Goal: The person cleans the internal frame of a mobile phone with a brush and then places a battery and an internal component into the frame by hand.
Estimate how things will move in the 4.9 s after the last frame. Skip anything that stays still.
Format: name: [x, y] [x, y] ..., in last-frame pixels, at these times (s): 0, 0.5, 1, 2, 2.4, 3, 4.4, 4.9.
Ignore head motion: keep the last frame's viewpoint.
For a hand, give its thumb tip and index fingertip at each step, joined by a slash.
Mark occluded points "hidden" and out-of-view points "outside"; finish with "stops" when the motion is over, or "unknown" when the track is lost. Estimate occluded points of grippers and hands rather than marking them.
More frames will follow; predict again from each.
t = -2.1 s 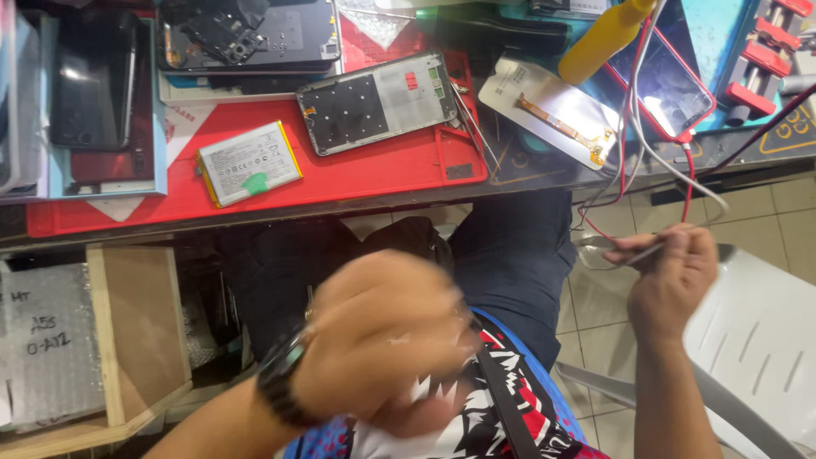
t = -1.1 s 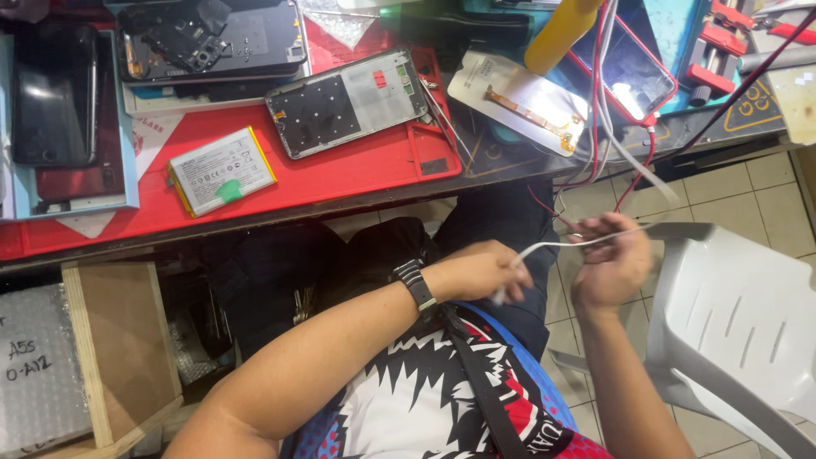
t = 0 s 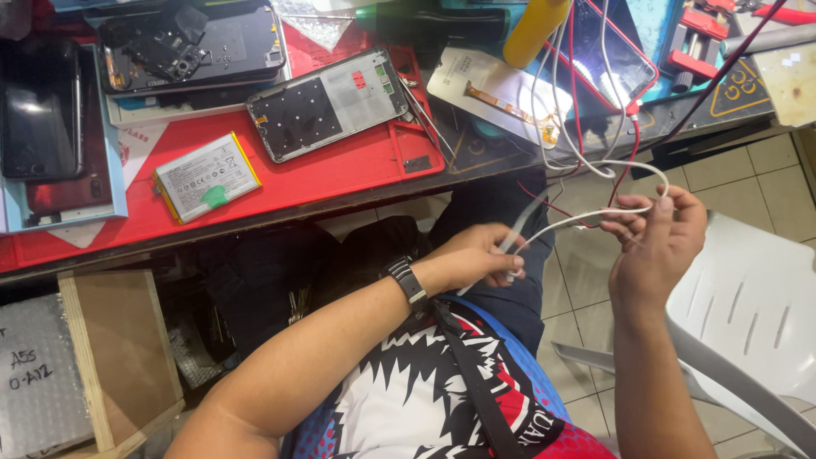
white charging cable: [606, 212] [640, 257] [498, 313] [500, 318] [521, 157] [576, 188] hidden hidden
phone in red case: [607, 56] [610, 70] [625, 47] [577, 265] [576, 268] [553, 279] [541, 219] [493, 193]
phone display panel with flex cable: [500, 97] [500, 97] [500, 97] [500, 97] [500, 97] [500, 97] [510, 91] [540, 125]
left hand: [523, 261]/[529, 247] [522, 291]/[537, 282] [496, 276]/[498, 262] [528, 240]/[527, 230] [515, 230]/[515, 213] [535, 253]/[538, 240] [533, 260]/[536, 230] [497, 239]/[498, 200]
right hand: [664, 202]/[665, 193] [644, 85]/[666, 48] [597, 110]/[674, 39] [590, 266]/[572, 253] [566, 279]/[577, 257] [546, 293]/[550, 272] [576, 146]/[572, 115] [600, 147]/[598, 128]

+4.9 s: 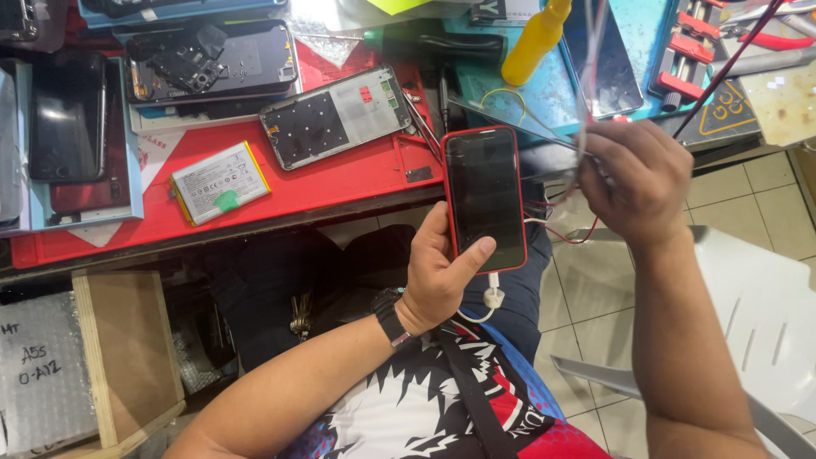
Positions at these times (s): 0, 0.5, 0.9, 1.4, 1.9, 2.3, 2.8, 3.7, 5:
white charging cable: hidden [511, 236] [518, 224] [531, 211] [520, 232] [520, 232] [501, 242] [502, 241] [496, 248]
phone in red case: [485, 199] [483, 124] [486, 108] [496, 89] [497, 91] [497, 91] [504, 124] [509, 132] [512, 132]
phone display panel with flex cable: [529, 134] [663, 139] [806, 176] hidden hidden hidden hidden hidden hidden
left hand: [489, 243]/[489, 206] [506, 164]/[492, 154] [491, 176]/[444, 107] [499, 171]/[456, 102] [493, 224]/[454, 145] [483, 251]/[465, 169] [484, 241]/[467, 150] [470, 238]/[468, 153] [466, 241]/[472, 156]
right hand: [586, 155]/[584, 137] [724, 172]/[707, 168] outside [808, 150]/[806, 144] [752, 144]/[747, 137] [490, 169]/[557, 91] [478, 196]/[543, 125] [472, 204]/[540, 133] [478, 201]/[539, 132]

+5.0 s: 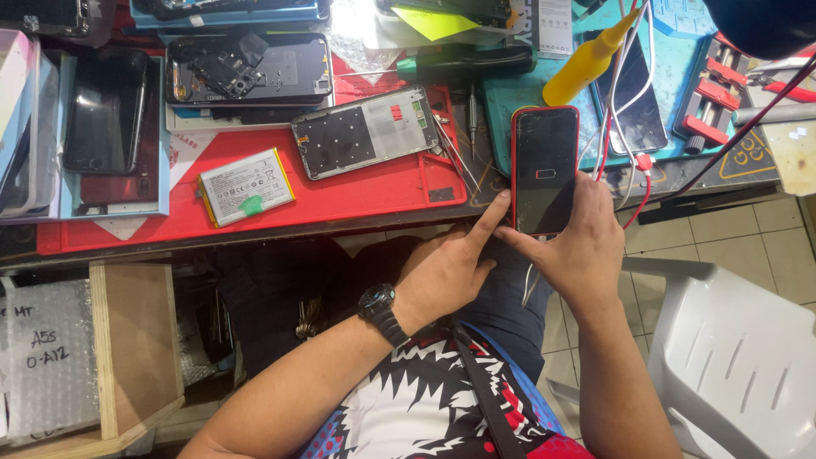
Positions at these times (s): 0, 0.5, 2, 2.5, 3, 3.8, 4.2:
white charging cable: [528, 286] [528, 285] [561, 278] [583, 245] stops
phone in red case: [544, 171] [547, 170] [572, 121] [562, 117] stops
phone internal frame: [365, 133] [365, 133] [365, 133] [365, 133] [365, 133] [365, 133] [343, 144]
left hand: [487, 268]/[504, 189] [489, 268]/[505, 191] [489, 270]/[509, 196] [488, 270]/[505, 197] [486, 270]/[500, 198] [290, 201]/[279, 177] [251, 211]/[219, 150]
right hand: [502, 231]/[569, 173] [503, 231]/[569, 174] [555, 188]/[610, 145] [565, 198]/[617, 140] [558, 319]/[572, 306] [459, 252]/[462, 237] [383, 177]/[342, 85]

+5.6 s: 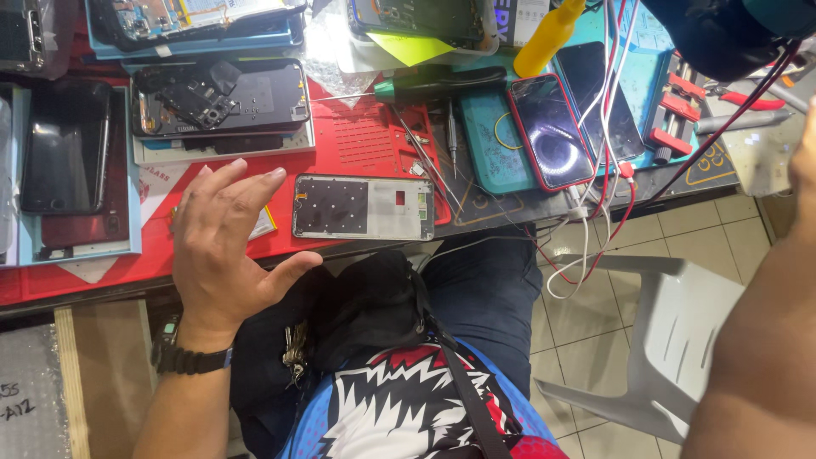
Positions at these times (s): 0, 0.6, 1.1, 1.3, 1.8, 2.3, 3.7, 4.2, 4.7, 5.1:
yellow squeeze bottle: [549, 37] [549, 37] [549, 37] [587, 25] [576, 50] [519, 145] [523, 55] [560, 21] [556, 28] [530, 47]
toothbrush: hidden hidden hidden [689, 286] [579, 272] [546, 273] [549, 275] [551, 277] [541, 280] [506, 253]
left hand: [328, 255]/[277, 174] [327, 256]/[280, 180] [533, 94]/[515, 45] [590, 59]/[572, 16] [569, 81]/[577, 30] [512, 123]/[530, 117] [522, 85]/[534, 39] [562, 43]/[557, 10] [543, 69]/outside [354, 251]/[355, 162]
right hand: [792, 95]/[786, 114] [767, 91]/[772, 99] unknown

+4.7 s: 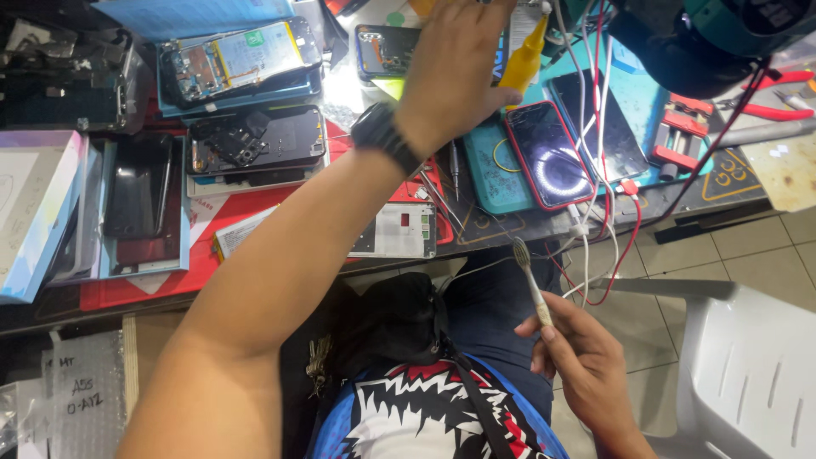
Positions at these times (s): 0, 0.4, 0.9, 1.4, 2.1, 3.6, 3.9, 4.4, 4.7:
phone internal frame: [389, 231] [349, 242] [323, 281] [326, 285] [339, 280] [336, 285] [326, 290] stops
yellow squeeze bottle: [523, 61] [498, 82] stops
toothbrush: [537, 296] [495, 270] [459, 286] [455, 268] [470, 275] [378, 244] [352, 231] [364, 227] [358, 240]
left hand: [515, 98]/[508, 27] [348, 273]/[344, 192] [339, 313]/[329, 246] [340, 311]/[331, 243] [340, 309]/[352, 270] [348, 304]/[347, 270] [346, 301]/[347, 269] [342, 305]/[348, 274] [352, 305]/[354, 274]
right hand: [545, 332]/[538, 296] [504, 301]/[500, 265] [496, 319]/[470, 284] [490, 300]/[458, 263] [520, 294]/[487, 275] [423, 257]/[393, 248] [402, 246]/[366, 229] [411, 255]/[368, 238] [404, 256]/[366, 240]

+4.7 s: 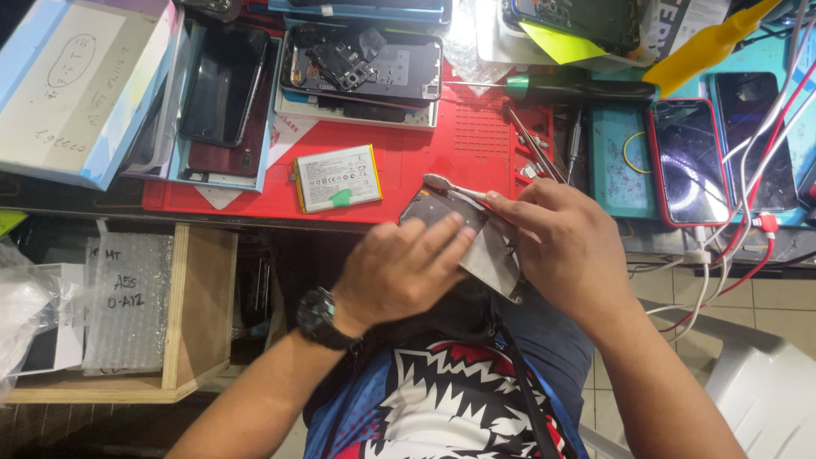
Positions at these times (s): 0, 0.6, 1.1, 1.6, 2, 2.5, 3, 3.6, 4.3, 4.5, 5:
phone internal frame: [469, 240] [453, 270] [454, 273] [452, 272] [443, 270] [430, 264] [470, 245] [471, 245] [480, 245] [489, 244] [487, 236]
toothbrush: [477, 196] [533, 219] [535, 224] [497, 221] [489, 230] [520, 212] [571, 251] [578, 245] [597, 250] [603, 264] [530, 216]
left hand: [452, 261]/[467, 231] [434, 275]/[442, 258] [431, 274]/[442, 259] [431, 274]/[441, 257] [419, 332]/[416, 282] [421, 319]/[405, 227] [429, 282]/[461, 231] [423, 277]/[459, 231] [429, 276]/[468, 230] [438, 272]/[480, 230] [436, 252]/[466, 231]
right hand: [519, 227]/[486, 199] [581, 252]/[554, 223] [586, 263]/[555, 231] [539, 249]/[514, 222] [529, 267]/[501, 238] [565, 255]/[536, 225] [619, 284]/[594, 252] [624, 283]/[602, 251] [643, 293]/[624, 261] [648, 304]/[626, 270] [587, 252]/[555, 225]

